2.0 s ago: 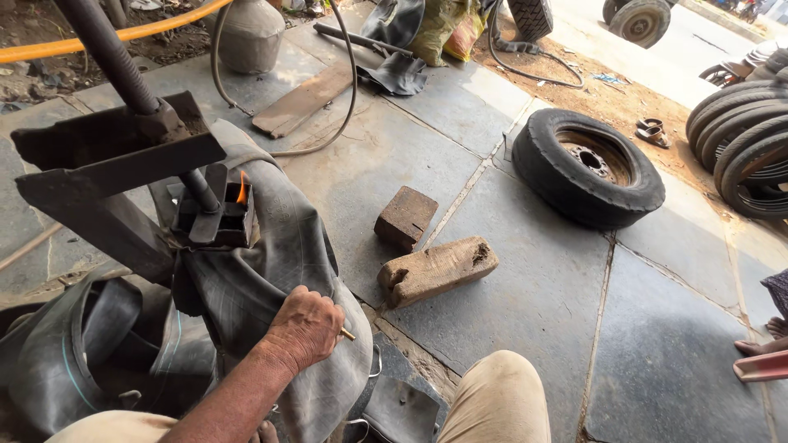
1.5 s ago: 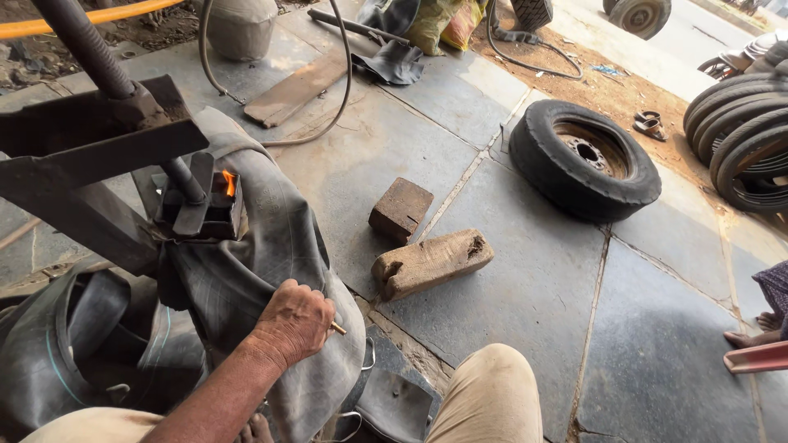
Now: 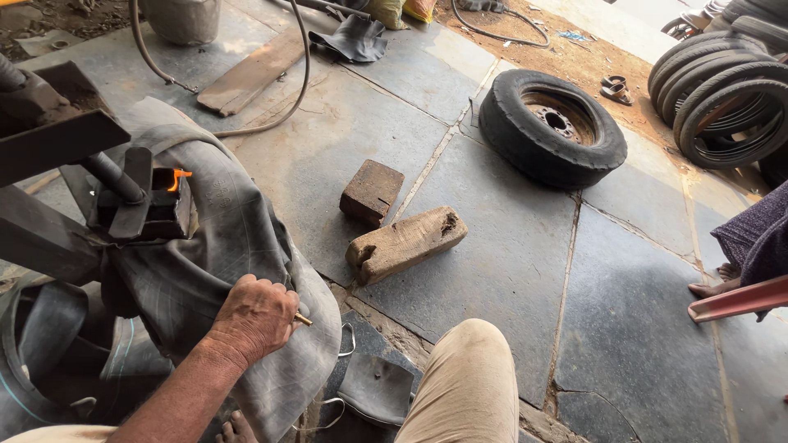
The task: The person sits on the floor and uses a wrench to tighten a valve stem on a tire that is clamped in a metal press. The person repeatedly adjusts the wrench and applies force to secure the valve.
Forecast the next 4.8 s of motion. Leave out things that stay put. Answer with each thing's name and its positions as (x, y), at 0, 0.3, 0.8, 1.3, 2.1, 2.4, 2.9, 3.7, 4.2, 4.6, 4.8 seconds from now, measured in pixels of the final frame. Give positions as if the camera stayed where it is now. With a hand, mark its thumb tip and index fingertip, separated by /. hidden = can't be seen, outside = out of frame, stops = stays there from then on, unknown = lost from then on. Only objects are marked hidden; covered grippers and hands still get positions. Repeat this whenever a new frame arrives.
silver ring wrench: hidden (576, 357) (498, 282) (356, 376) (352, 378) (351, 378) (350, 379) (363, 376) (365, 356) (389, 329) (372, 345)
gray rubber inner tube with brass valve stem: (234, 249) (231, 247) (229, 252) (226, 255) (227, 253) (221, 253) (216, 252) (235, 250) (210, 252) stops
left hand: (299, 325)/(276, 315) (297, 325)/(272, 315) (291, 327)/(267, 318) (288, 328)/(270, 320) (284, 324)/(268, 322) (282, 325)/(270, 321) (286, 323)/(262, 318) (298, 319)/(277, 316) (282, 322)/(260, 316) stops
right hand: (477, 386)/(468, 390) (583, 350)/(564, 344) (498, 275)/(478, 271) (353, 382)/(358, 386) (352, 386)/(353, 389) (355, 385)/(356, 388) (349, 386)/(353, 387) (358, 385)/(360, 383) (355, 347)/(351, 352) (387, 313)/(371, 314) (366, 331)/(354, 333)

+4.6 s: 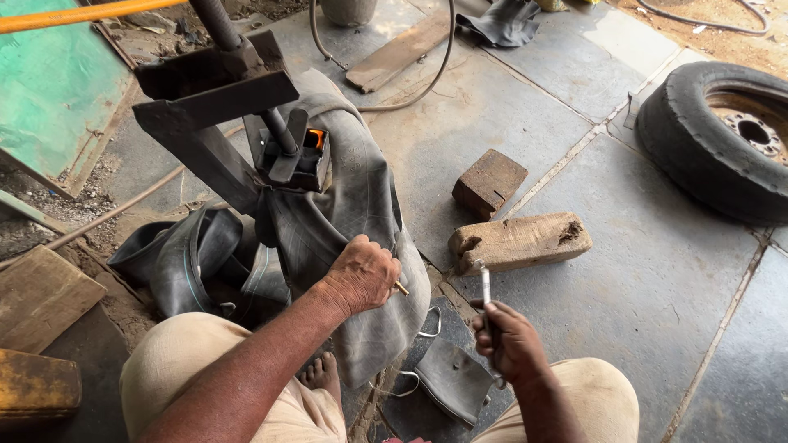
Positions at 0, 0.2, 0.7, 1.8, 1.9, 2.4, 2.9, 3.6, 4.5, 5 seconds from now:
silver ring wrench: (490, 322) (469, 333) (463, 333) (467, 326) (461, 319) (464, 292) (562, 187) (445, 322) (545, 28) (532, 11)
right hand: (491, 307)/(474, 304) (466, 319)/(453, 317) (458, 320)/(448, 320) (459, 327)/(453, 312) (453, 326)/(447, 311) (473, 304)/(467, 288) (555, 246)/(532, 208) (450, 327)/(444, 319) (547, 52)/(532, 39) (531, 29)/(520, 15)

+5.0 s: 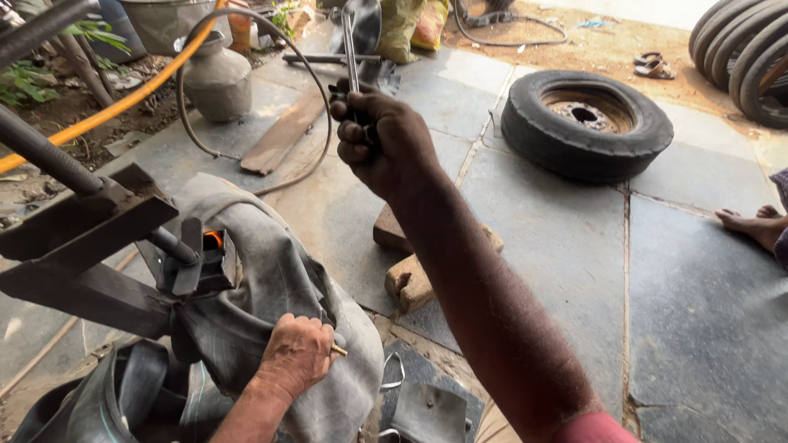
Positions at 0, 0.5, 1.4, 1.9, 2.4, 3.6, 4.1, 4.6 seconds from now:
silver ring wrench: (352, 74) (352, 72) (373, 298) (376, 359) (375, 364) (449, 312) (447, 297) (453, 311)
right hand: (357, 89)/(346, 79) (358, 95)/(349, 89) (385, 319)/(375, 314) (380, 367)/(375, 369) (375, 372)/(370, 370) (450, 303)/(441, 302) (451, 295)/(440, 292) (458, 302)/(449, 300)

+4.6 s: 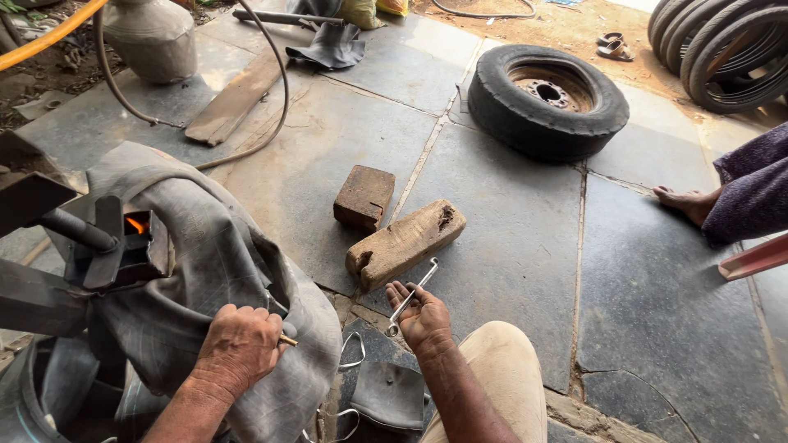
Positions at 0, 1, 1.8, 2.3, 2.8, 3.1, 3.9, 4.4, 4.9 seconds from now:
silver ring wrench: (412, 295) (395, 275) (347, 333) (334, 359) (343, 380) (341, 380) (340, 373) stops
right hand: (418, 286)/(409, 285) (404, 259)/(388, 261) (352, 332)/(346, 335) (337, 366)/(333, 372) (335, 370)/(329, 378) (332, 361)/(330, 380) stops

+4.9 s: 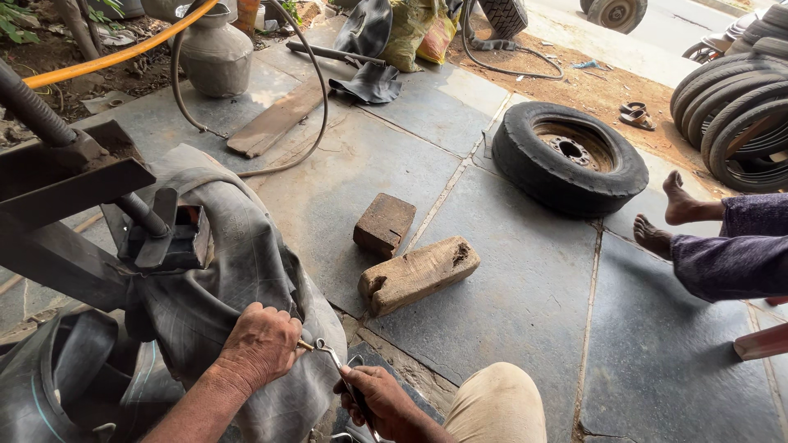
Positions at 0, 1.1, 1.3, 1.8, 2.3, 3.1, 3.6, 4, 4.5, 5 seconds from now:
silver ring wrench: (350, 388) (344, 382) (343, 381) (343, 383) (351, 394) (349, 384) (363, 329) (342, 293) (353, 295) (344, 290)
right hand: (344, 367)/(339, 392) (341, 369)/(336, 393) (342, 369)/(336, 392) (343, 370)/(337, 391) (343, 368)/(338, 386) (344, 371)/(336, 390) (336, 346)/(357, 341) (329, 324)/(336, 318) (340, 321)/(360, 293) (335, 317)/(362, 270)

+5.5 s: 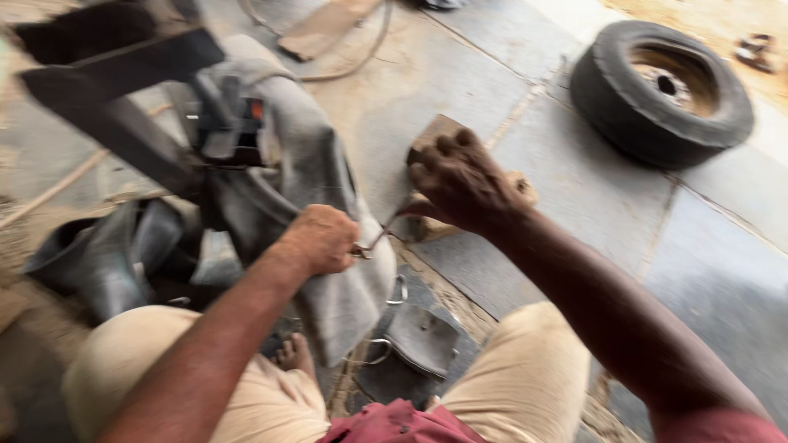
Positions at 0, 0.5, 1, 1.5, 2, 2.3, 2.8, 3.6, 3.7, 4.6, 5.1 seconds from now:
silver ring wrench: (405, 204) (400, 197) (410, 207) (415, 230) (399, 252) (417, 259) (449, 252) (454, 250) (452, 250) (508, 218) (580, 240)
gray rubber inner tube with brass valve stem: (304, 185) (299, 184) (299, 186) (297, 189) (311, 182) (309, 175) (307, 182) (299, 177) (300, 177) (229, 135) (223, 166)
left hand: (351, 256)/(339, 249) (350, 254)/(334, 247) (357, 251)/(338, 244) (357, 253)/(337, 245) (372, 223)/(348, 222) (374, 248)/(350, 227) (366, 256)/(355, 233) (358, 254)/(358, 231) (355, 255)/(352, 234) (345, 264)/(329, 242) (403, 355)/(365, 320)
right hand: (405, 219)/(427, 177) (394, 211)/(429, 173) (408, 215)/(444, 192) (413, 238)/(432, 234) (399, 252)/(410, 280) (423, 264)/(430, 293) (446, 255)/(435, 268) (447, 260)/(438, 269) (446, 262)/(439, 272) (511, 211)/(513, 218) (587, 240)/(578, 236)

